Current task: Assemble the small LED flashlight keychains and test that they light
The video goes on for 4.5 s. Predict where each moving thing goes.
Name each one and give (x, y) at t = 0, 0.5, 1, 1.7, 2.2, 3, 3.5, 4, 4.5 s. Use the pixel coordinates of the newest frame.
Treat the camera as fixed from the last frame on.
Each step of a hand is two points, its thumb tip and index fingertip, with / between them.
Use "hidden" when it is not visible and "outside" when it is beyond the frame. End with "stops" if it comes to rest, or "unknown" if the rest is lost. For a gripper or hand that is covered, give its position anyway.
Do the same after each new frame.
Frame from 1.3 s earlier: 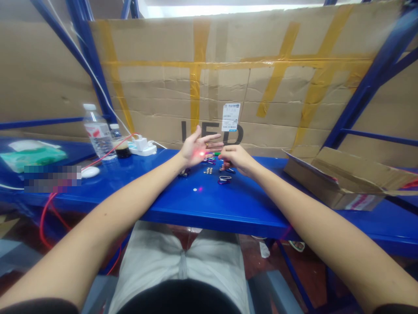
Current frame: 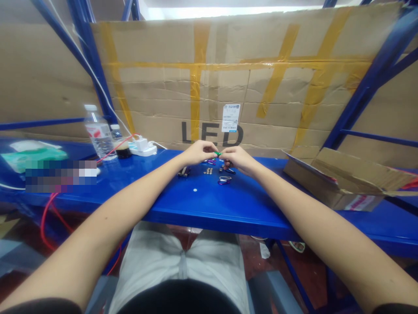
green LED flashlight keychain: (217, 154) (210, 156) (206, 160) (203, 163) stops
purple LED flashlight body: hidden hidden hidden hidden hidden (222, 163) (218, 152) (221, 154) (222, 153)
left hand: (218, 156)/(218, 154) (207, 155)/(207, 154) (202, 159)/(202, 158) (195, 164)/(195, 164) (196, 162)/(195, 162) (184, 179)/(193, 170) (217, 164)/(223, 144) (209, 168)/(210, 169) (205, 169)/(205, 169)
right hand: (218, 159)/(221, 158) (222, 160)/(223, 155) (220, 162)/(216, 161) (219, 162)/(215, 164) (222, 160)/(220, 163) stops

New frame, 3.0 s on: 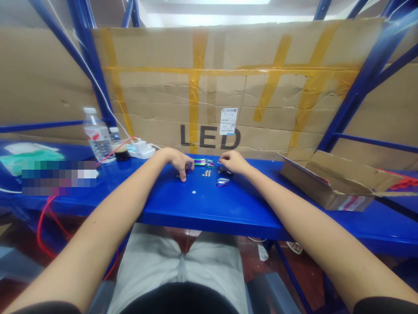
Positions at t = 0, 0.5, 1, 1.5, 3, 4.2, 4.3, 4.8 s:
purple LED flashlight body: (220, 165) (216, 155) (219, 156) (220, 156) (217, 162) (219, 158) stops
left hand: (183, 182)/(192, 172) (215, 166)/(221, 146) (207, 170)/(208, 171) (203, 171)/(203, 171) (190, 170)/(192, 169) (216, 158)/(218, 157) (216, 158)/(218, 157) (207, 154)/(211, 154)
right hand: (222, 161)/(219, 164) (211, 158)/(215, 161) (215, 160)/(215, 162) (216, 160)/(216, 163) (214, 165)/(210, 165) (217, 161)/(212, 160) stops

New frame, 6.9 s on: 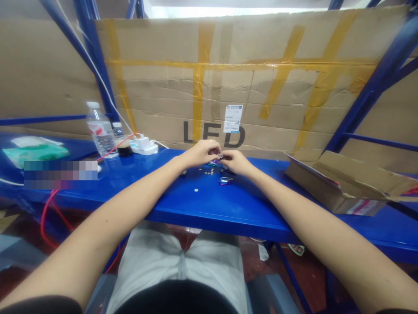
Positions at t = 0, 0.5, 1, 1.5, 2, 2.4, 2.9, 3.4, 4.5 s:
purple LED flashlight body: (220, 157) (220, 156) (219, 161) (219, 161) (220, 161) (220, 159) (218, 157) (210, 149) (217, 154)
flashlight end cap: hidden hidden hidden hidden hidden hidden hidden (224, 163) (222, 154)
left hand: (216, 156)/(219, 156) (196, 171)/(202, 171) (190, 168)/(195, 168) (195, 168)/(197, 168) (199, 166)/(202, 166) (218, 159)/(221, 159) (218, 159)/(221, 157) (210, 141)/(213, 139) (218, 155)/(222, 154)
right hand: (218, 161)/(216, 162) (216, 162)/(214, 160) (217, 166)/(212, 164) (217, 166)/(212, 164) (218, 165)/(213, 164) (218, 164)/(216, 164) (216, 163)/(215, 159) (225, 166)/(222, 166) (225, 155)/(221, 157)

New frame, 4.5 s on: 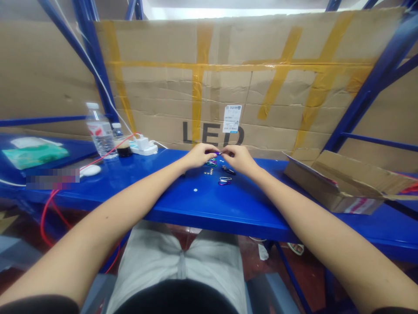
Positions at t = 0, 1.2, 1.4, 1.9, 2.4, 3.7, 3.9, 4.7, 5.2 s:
purple carabiner clip: (223, 183) (223, 183) (223, 183) (223, 183) (223, 183) (221, 180) (224, 161) (222, 166) (221, 167)
left hand: (217, 155)/(221, 154) (220, 160)/(219, 162) (220, 161)/(219, 163) (221, 159)/(221, 162) (223, 158)/(224, 160) (215, 152)/(219, 153) (215, 151)/(218, 152) (213, 161)/(217, 161) (216, 163)/(219, 163)
right hand: (224, 155)/(221, 157) (222, 160)/(227, 166) (219, 161)/(227, 166) (221, 163)/(228, 166) (225, 160)/(231, 162) (222, 182)/(222, 182) (223, 164)/(225, 166) (222, 168)/(220, 167) (222, 169)/(222, 171)

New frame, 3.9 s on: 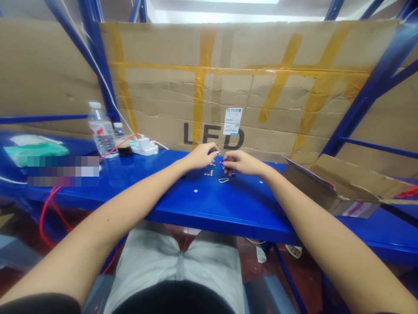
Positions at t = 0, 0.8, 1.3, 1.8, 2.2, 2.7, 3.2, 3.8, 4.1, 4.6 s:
purple LED flashlight body: (214, 153) (212, 161) (214, 163) (215, 163) (216, 164) (215, 161) (216, 153) (215, 148) (218, 155) (219, 153)
left hand: (216, 153)/(219, 153) (214, 162)/(217, 163) (216, 164)/(219, 164) (216, 164)/(219, 166) (214, 164)/(216, 168) (215, 160)/(217, 160) (217, 159)/(224, 151) (208, 137)/(214, 140) (195, 126)/(213, 138) (195, 124)/(215, 138)
right hand: (224, 166)/(225, 167) (222, 169)/(220, 168) (222, 170)/(222, 172) (225, 170)/(219, 173) (223, 170)/(219, 173) (224, 163)/(225, 161) (222, 157)/(220, 161) (218, 152)/(217, 155) (220, 156)/(218, 160) (221, 156)/(215, 157)

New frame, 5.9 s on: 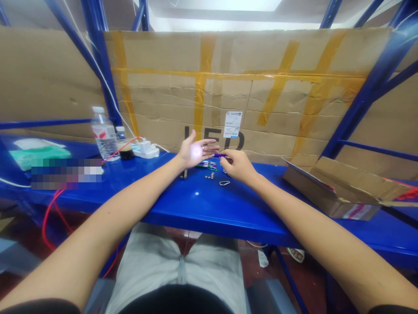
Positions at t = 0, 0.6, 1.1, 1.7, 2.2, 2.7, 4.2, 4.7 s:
purple LED flashlight body: (219, 155) (220, 156) (220, 156) (221, 154) (221, 154) (219, 154) (205, 167) (204, 167)
left hand: (195, 128)/(216, 141) (195, 128)/(216, 142) (195, 128)/(216, 142) (196, 128)/(216, 143) (196, 129)/(217, 143) (219, 156)/(216, 156) (199, 168)/(199, 168) (195, 167)/(195, 166)
right hand: (221, 158)/(216, 157) (222, 158)/(216, 157) (220, 159)/(215, 157) (222, 156)/(218, 156) (222, 156)/(219, 157) (222, 158)/(219, 156) (215, 165)/(211, 169) (216, 164)/(212, 166)

